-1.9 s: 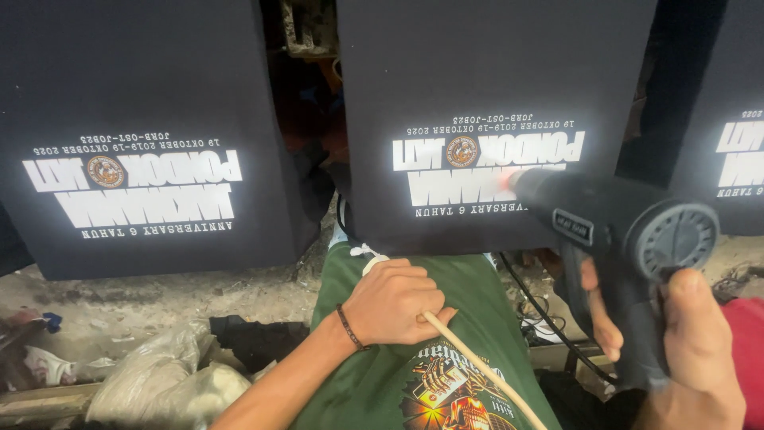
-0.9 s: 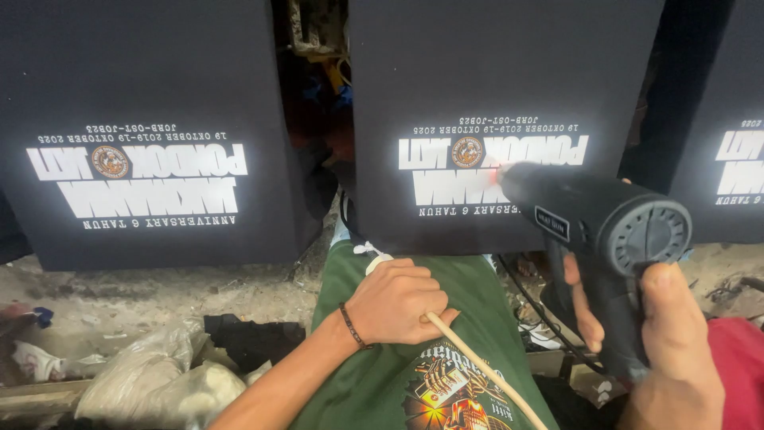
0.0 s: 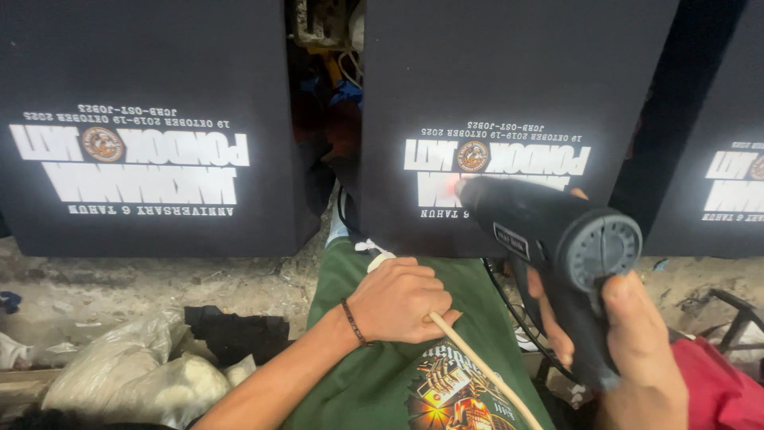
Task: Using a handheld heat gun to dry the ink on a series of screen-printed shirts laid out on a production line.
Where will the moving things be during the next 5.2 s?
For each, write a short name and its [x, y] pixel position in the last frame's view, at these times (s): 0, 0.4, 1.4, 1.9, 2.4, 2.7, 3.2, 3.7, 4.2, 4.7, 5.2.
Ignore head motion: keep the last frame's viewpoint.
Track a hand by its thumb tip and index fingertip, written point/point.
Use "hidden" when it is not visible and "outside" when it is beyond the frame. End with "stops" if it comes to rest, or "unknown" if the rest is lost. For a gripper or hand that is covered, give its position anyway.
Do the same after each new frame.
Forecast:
black heat gun: [559, 245] [550, 233] [495, 254] [517, 249] [569, 240] [496, 236] [548, 238] [629, 237] [694, 247] [625, 241] [532, 232]
cream extension cord with socket: [450, 333] [453, 334] [446, 346] [441, 350] [440, 349] [442, 343] [456, 342] [469, 340] [465, 340] [452, 342] [447, 341]
left hand: [458, 309]/[417, 314] [459, 308]/[417, 316] [451, 324]/[411, 333] [447, 328]/[408, 336] [444, 325]/[404, 335] [448, 322]/[410, 329] [461, 319]/[422, 328] [474, 320]/[437, 328] [472, 320]/[433, 327] [458, 319]/[419, 328] [453, 320]/[415, 329]
right hand: [615, 284]/[566, 223] [596, 269]/[533, 265] [545, 292]/[492, 289] [557, 286]/[508, 278] [620, 272]/[534, 273] [550, 265]/[481, 258] [605, 266]/[524, 255] [694, 264]/[589, 264] [763, 278]/[649, 259] [695, 269]/[594, 247] [584, 258]/[513, 243]

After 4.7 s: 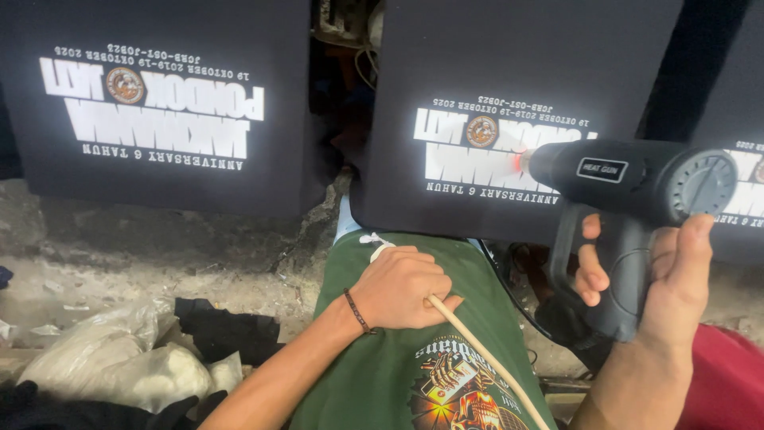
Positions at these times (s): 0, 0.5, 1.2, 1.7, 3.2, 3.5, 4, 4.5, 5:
black heat gun: [633, 197] [540, 183] [590, 185] [656, 200] [564, 184] [517, 187] [547, 218] [613, 224] [676, 241]
right hand: [705, 216]/[601, 210] [593, 201]/[519, 200] [650, 204]/[560, 196] [729, 223]/[621, 214] [624, 204]/[540, 195] [566, 204]/[491, 224] [603, 243]/[525, 242] [685, 249]/[589, 231] [740, 272]/[652, 238]

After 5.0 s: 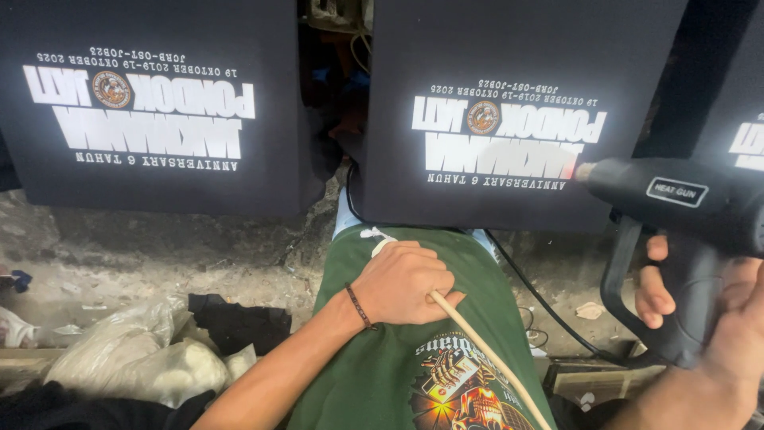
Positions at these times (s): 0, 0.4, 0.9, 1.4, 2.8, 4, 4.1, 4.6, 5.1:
black heat gun: [698, 227] [677, 231] [614, 224] [517, 211] [721, 233] [654, 168] [655, 168] [642, 173] [644, 170]
cream extension cord with socket: [452, 313] [453, 310] [452, 314] [449, 312] [448, 305] [450, 294] stops
left hand: [461, 291]/[419, 296] [459, 287]/[419, 292] [457, 291]/[418, 294] [454, 288]/[415, 296] [455, 281]/[416, 288] [457, 269]/[417, 275] stops
right hand: outside/[672, 223] [759, 254]/[650, 228] [691, 252]/[581, 251] [573, 236]/[499, 239] outside/[691, 236] [733, 188]/[601, 204] [732, 188]/[604, 200] [708, 198]/[582, 217] [715, 201]/[586, 219]

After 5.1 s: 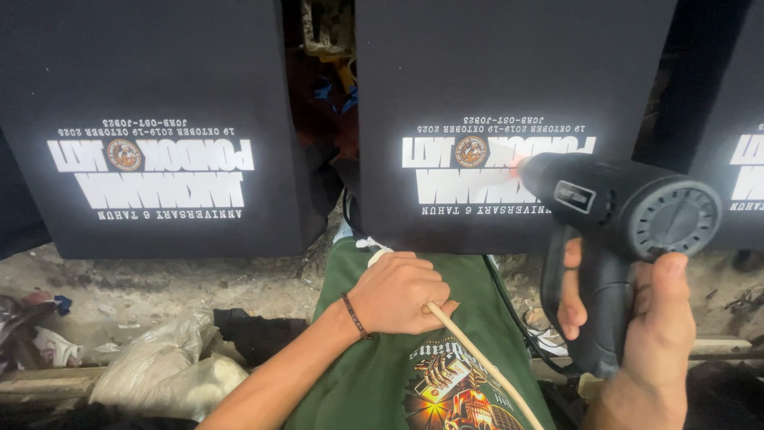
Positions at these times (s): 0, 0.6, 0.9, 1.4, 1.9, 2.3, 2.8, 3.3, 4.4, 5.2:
black heat gun: [614, 222] [601, 218] [621, 208] [625, 196] [635, 194] [624, 203] [665, 206] [662, 220] [699, 222] [721, 236]
right hand: [676, 262]/[565, 263] [664, 259]/[554, 255] [688, 246]/[569, 248] [697, 232]/[576, 239] [710, 228]/[579, 238] [704, 234]/[584, 231] [732, 237]/[598, 245] [742, 253]/[618, 243] outside/[656, 234] [762, 273]/[692, 252]

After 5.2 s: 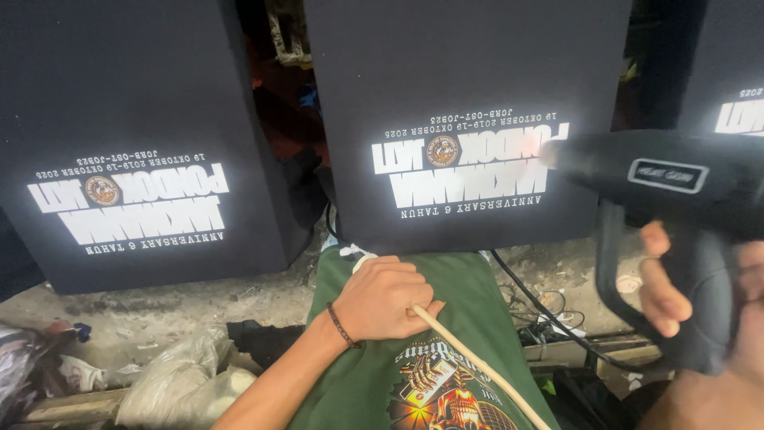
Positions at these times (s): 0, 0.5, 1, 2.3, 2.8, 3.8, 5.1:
black heat gun: [695, 215] [710, 186] [679, 215] [692, 202] [715, 192] hidden [679, 219]
right hand: [738, 251]/[669, 234] [701, 233]/[657, 243] outside/[638, 235] outside/[709, 242] outside/[672, 224] unknown

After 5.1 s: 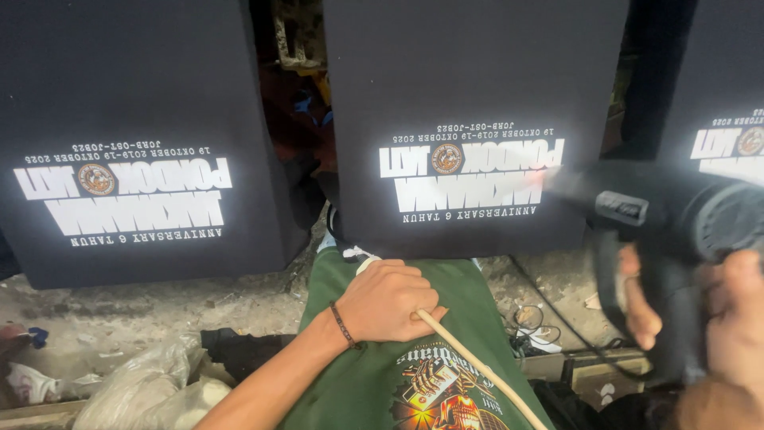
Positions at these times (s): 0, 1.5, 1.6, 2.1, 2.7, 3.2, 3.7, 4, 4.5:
black heat gun: [663, 233] [606, 191] [642, 192] [589, 208] [613, 214] [640, 240] [511, 288] [507, 268] [477, 255]
cream extension cord with socket: [439, 330] [445, 330] [445, 330] [442, 330] [455, 338] [411, 350] [346, 392] [341, 393] [339, 407]
left hand: [443, 306]/[404, 313] [447, 305]/[409, 313] [447, 305]/[409, 312] [444, 305]/[407, 313] [454, 314]/[421, 327] [416, 326]/[381, 337] [350, 388]/[332, 372] [340, 411]/[327, 370] [338, 417]/[325, 380]
right hand: [742, 258]/[702, 283] [678, 232]/[583, 229] [706, 226]/[600, 233] [662, 226]/[570, 218] [697, 241]/[624, 246] [650, 311]/[615, 274] [548, 306]/[485, 312] [549, 284]/[481, 277] [518, 278]/[460, 283]

